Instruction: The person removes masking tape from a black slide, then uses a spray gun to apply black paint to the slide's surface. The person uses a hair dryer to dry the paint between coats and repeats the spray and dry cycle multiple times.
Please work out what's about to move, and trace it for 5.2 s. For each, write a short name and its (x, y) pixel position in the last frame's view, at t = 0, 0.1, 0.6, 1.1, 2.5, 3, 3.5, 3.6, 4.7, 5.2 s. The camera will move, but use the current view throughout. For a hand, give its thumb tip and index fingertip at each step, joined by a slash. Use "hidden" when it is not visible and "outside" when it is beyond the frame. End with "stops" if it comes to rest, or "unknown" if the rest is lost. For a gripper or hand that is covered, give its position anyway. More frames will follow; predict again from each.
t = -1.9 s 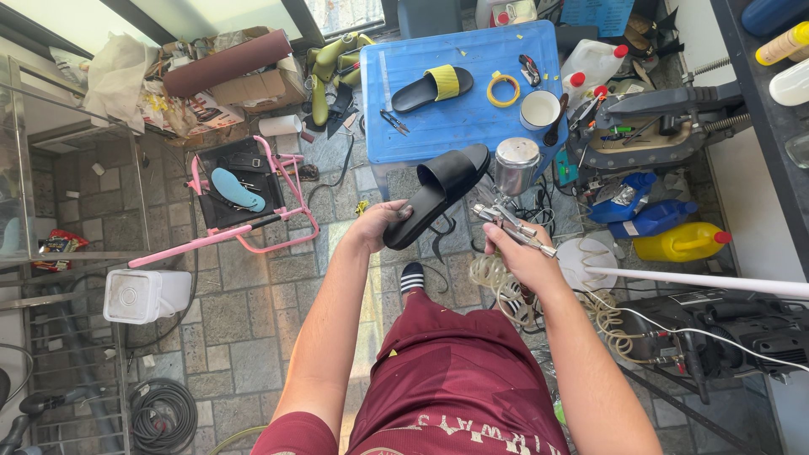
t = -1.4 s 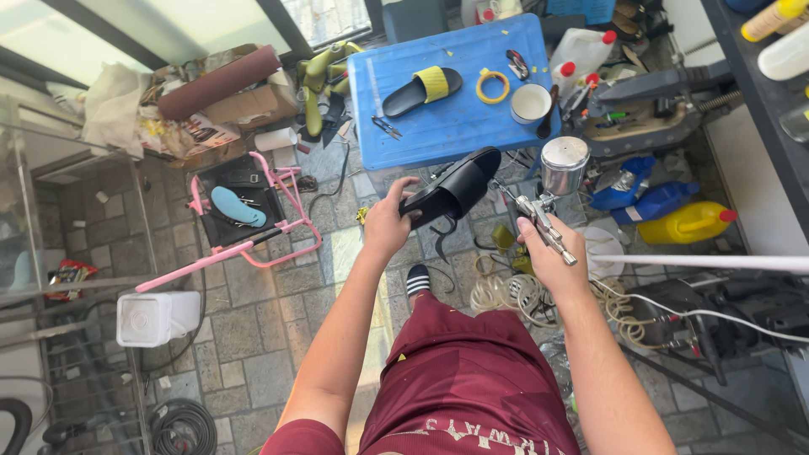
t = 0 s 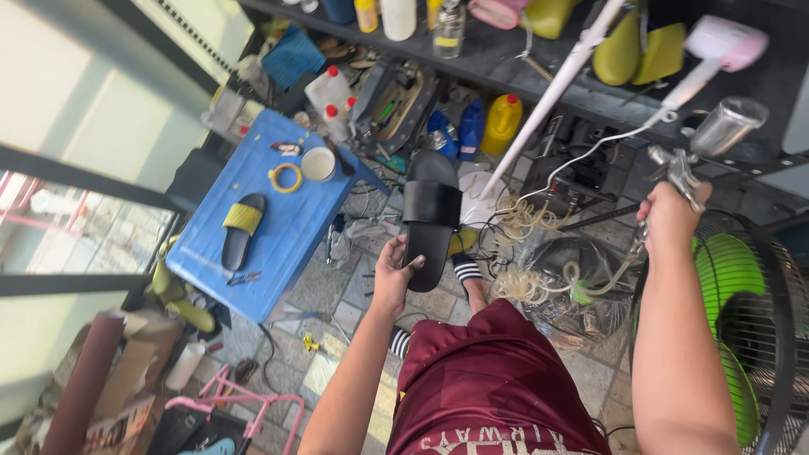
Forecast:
black slide sandal: (431, 219) (436, 215) (458, 212) (445, 208) (426, 202) (398, 228) (359, 246) (355, 252) (348, 321) (340, 320)
metal spray gun: (689, 162) (724, 148) outside (785, 148) (789, 137) hidden hidden hidden hidden hidden
pink and white hair dryer: (718, 53) (718, 53) (718, 53) (718, 53) (718, 53) (666, 113) (619, 167) (604, 185) (397, 271) (375, 295)
left hand: (425, 259)/(411, 237) (432, 260)/(419, 236) (457, 256)/(442, 234) (451, 253)/(431, 233) (441, 248)/(424, 229) (410, 266)/(401, 248) (366, 288)/(368, 275) (359, 295)/(364, 282) (355, 360)/(352, 341) (346, 362)/(349, 341)
right hand: (656, 193)/(679, 182) (677, 185)/(702, 178) (781, 142)/(795, 143) (778, 141)/(800, 149) (711, 97)/(745, 83) unknown

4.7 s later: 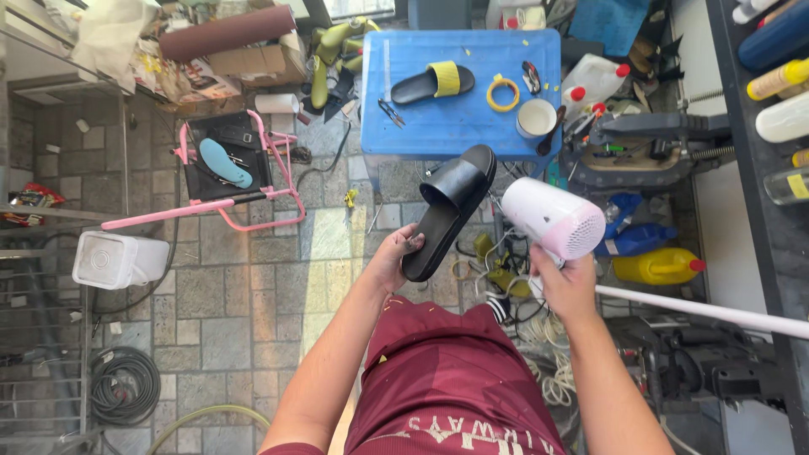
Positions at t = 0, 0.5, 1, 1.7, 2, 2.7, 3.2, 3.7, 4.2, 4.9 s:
pink and white hair dryer: (554, 224) (523, 217) (527, 210) (525, 209) (522, 210) (506, 219) (530, 211) (526, 221) (533, 215) (504, 216)
left hand: (422, 235)/(431, 222) (417, 229)/(430, 219) (420, 227)/(431, 217) (416, 229)/(431, 218) (418, 226)/(424, 214) (419, 228)/(420, 211) (423, 231)/(407, 216) stops
right hand: (536, 251)/(535, 241) (514, 248)/(515, 238) (519, 241)/(520, 232) (513, 238)/(518, 226) (511, 239)/(516, 228) (505, 247)/(509, 235) (525, 239)/(527, 223) (519, 247)/(520, 238) (524, 241)/(529, 217) (500, 241)/(504, 229)

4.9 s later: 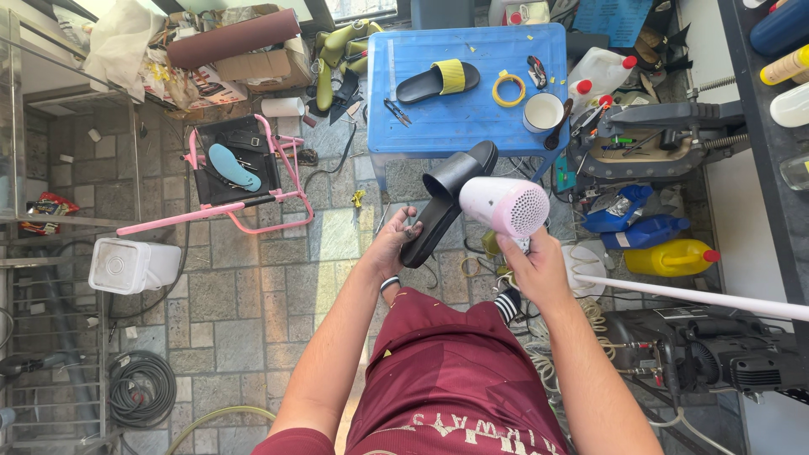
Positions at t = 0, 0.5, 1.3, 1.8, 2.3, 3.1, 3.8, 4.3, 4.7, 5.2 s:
pink and white hair dryer: (506, 211) (502, 203) (506, 196) (515, 191) (526, 192) (505, 198) (498, 197) (499, 199) (488, 202) (484, 201)
left hand: (419, 227)/(413, 213) (417, 223)/(406, 213) (418, 224)/(410, 207) (414, 225)/(426, 214) (424, 234)/(419, 205) (406, 221)/(417, 199) (403, 222)/(414, 191) (404, 221)/(416, 197) stops
right hand: (503, 236)/(506, 224) (498, 227)/(499, 219) (498, 222)/(500, 215) (509, 221)/(511, 210) (522, 220)/(526, 211) (499, 224)/(507, 206) (492, 226)/(496, 215) (491, 228)/(495, 216) (485, 229)/(486, 219) (482, 228)/(483, 217)

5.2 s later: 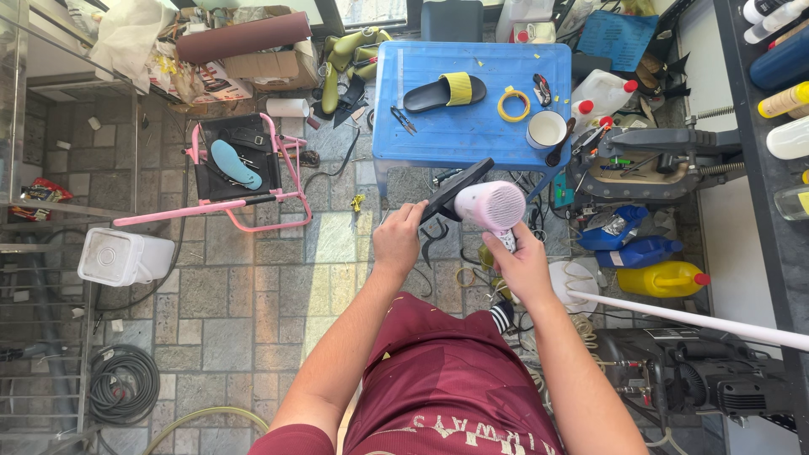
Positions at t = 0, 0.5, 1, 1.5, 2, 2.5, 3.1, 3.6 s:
pink and white hair dryer: (492, 210) (515, 203) (521, 196) (520, 197) (514, 192) (517, 196) (519, 194) (510, 200)
left hand: (410, 223)/(425, 202) (422, 231)/(425, 204) (427, 234)/(424, 206) (436, 233)/(423, 207) (441, 240)/(430, 212) (430, 239)/(426, 212) (427, 237)/(424, 212) (423, 234)/(423, 213)
right hand: (488, 236)/(490, 225) (506, 230)/(504, 222) (511, 220)/(509, 217) (508, 218)/(505, 216) (505, 216)/(503, 214) (510, 225)/(514, 212) stops

